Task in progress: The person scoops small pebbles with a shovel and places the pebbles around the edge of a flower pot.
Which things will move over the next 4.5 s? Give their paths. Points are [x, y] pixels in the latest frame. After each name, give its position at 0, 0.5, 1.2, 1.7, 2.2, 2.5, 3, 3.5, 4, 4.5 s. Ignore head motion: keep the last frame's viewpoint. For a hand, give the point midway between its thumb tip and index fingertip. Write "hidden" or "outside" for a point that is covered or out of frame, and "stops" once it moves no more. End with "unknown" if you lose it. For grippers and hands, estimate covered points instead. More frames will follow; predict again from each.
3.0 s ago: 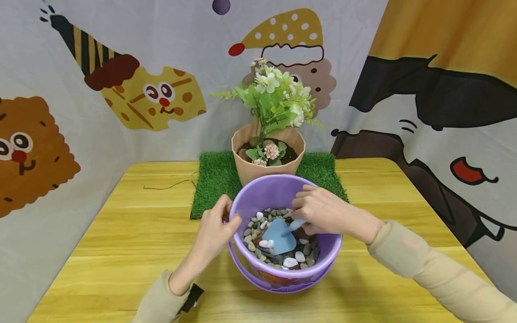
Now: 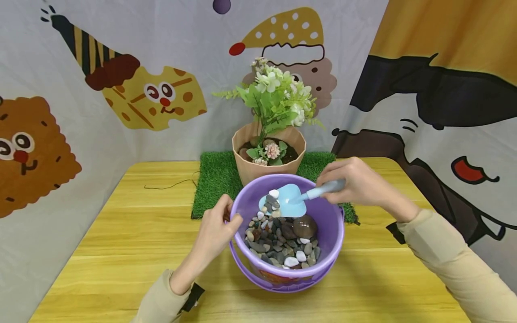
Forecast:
light blue shovel: [296, 199] [304, 180] [307, 154] [305, 146] [300, 144] [296, 144] [289, 145] [290, 147] [289, 143] [294, 145]
scoop of white and gray pebbles: [271, 203] [280, 180] [286, 149] [286, 141] [286, 140] [286, 141] [285, 143] hidden hidden hidden
right hand: [324, 192] [332, 176] [331, 154] [324, 147] [316, 147] [311, 144] [304, 142] [299, 138] [302, 135] [315, 145]

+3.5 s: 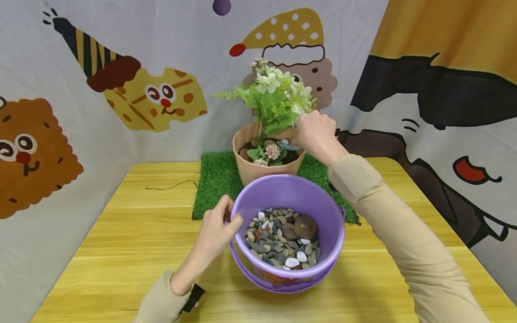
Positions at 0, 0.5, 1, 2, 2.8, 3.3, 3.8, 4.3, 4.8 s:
light blue shovel: [290, 147] [289, 144] [294, 146] [302, 181] [290, 210] [285, 214] [284, 216] [283, 220] [281, 227]
right hand: [299, 138] [302, 135] [315, 145] [329, 182] [315, 205] [307, 209] [307, 210] [305, 216] [304, 223]

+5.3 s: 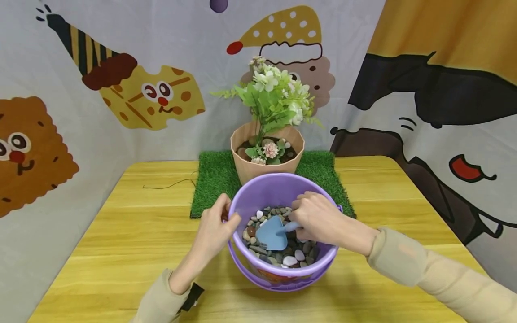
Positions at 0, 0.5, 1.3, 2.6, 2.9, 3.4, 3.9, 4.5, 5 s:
light blue shovel: [276, 231] [275, 232] [277, 235] [290, 205] [296, 196] [309, 178] [317, 158] [318, 147] [319, 142]
scoop of gray pebbles: hidden [258, 249] [258, 246] [265, 213] [271, 200] [284, 178] [293, 155] [297, 146] [300, 141]
right hand: [301, 226] [299, 226] [297, 223] [318, 197] [325, 189] [337, 174] [342, 157] [340, 146] [339, 142]

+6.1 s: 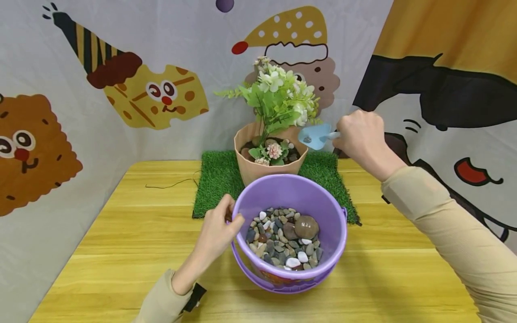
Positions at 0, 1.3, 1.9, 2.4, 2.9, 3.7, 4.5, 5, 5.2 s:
light blue shovel: [319, 136] [327, 153] [319, 189] [305, 201] [296, 204] [309, 215] [301, 224] [297, 232] [296, 234]
large round brown stone: [306, 227] [306, 227] [306, 227] [306, 227] [306, 227] [304, 241] [273, 248] [271, 248] [268, 248]
right hand: [344, 139] [356, 153] [355, 183] [325, 189] [311, 195] [321, 199] [322, 210] [322, 219] [323, 222]

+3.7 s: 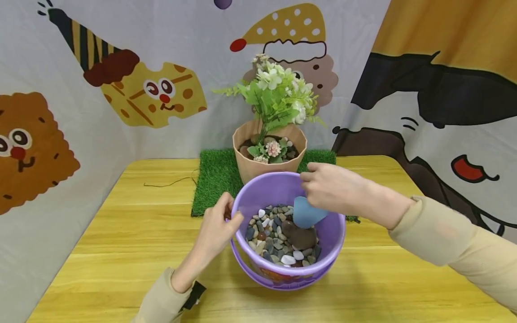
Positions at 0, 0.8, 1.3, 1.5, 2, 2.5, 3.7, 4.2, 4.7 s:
light blue shovel: [308, 213] [300, 221] [296, 229] [295, 231] [287, 229] [281, 230] [302, 193] [310, 176] [315, 155]
large round brown stone: [303, 238] [273, 245] [270, 245] [268, 245] [260, 241] [257, 239] [277, 194] [285, 174] [292, 149]
right hand: [319, 196] [321, 207] [321, 216] [321, 219] [308, 220] [299, 220] [328, 186] [338, 171] [341, 155]

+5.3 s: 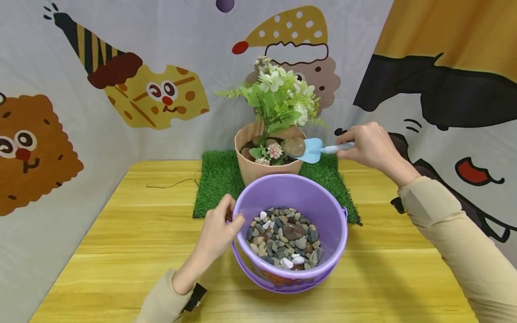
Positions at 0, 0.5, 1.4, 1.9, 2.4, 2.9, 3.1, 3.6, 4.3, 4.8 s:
light blue shovel: [316, 150] [313, 149] [312, 147] [311, 149] [307, 171] [306, 191] [306, 198] [309, 207] [300, 223] [290, 225]
large round brown stone: [293, 147] [285, 153] [281, 161] stops
dark reddish-brown stone: [294, 231] [294, 231] [294, 231] [294, 231] [294, 231] [294, 231] [294, 231] [294, 231] [280, 236] [269, 237]
right hand: [340, 148] [337, 146] [340, 144] [341, 148] [339, 166] [334, 184] [334, 190] [328, 194] [319, 209] [311, 215]

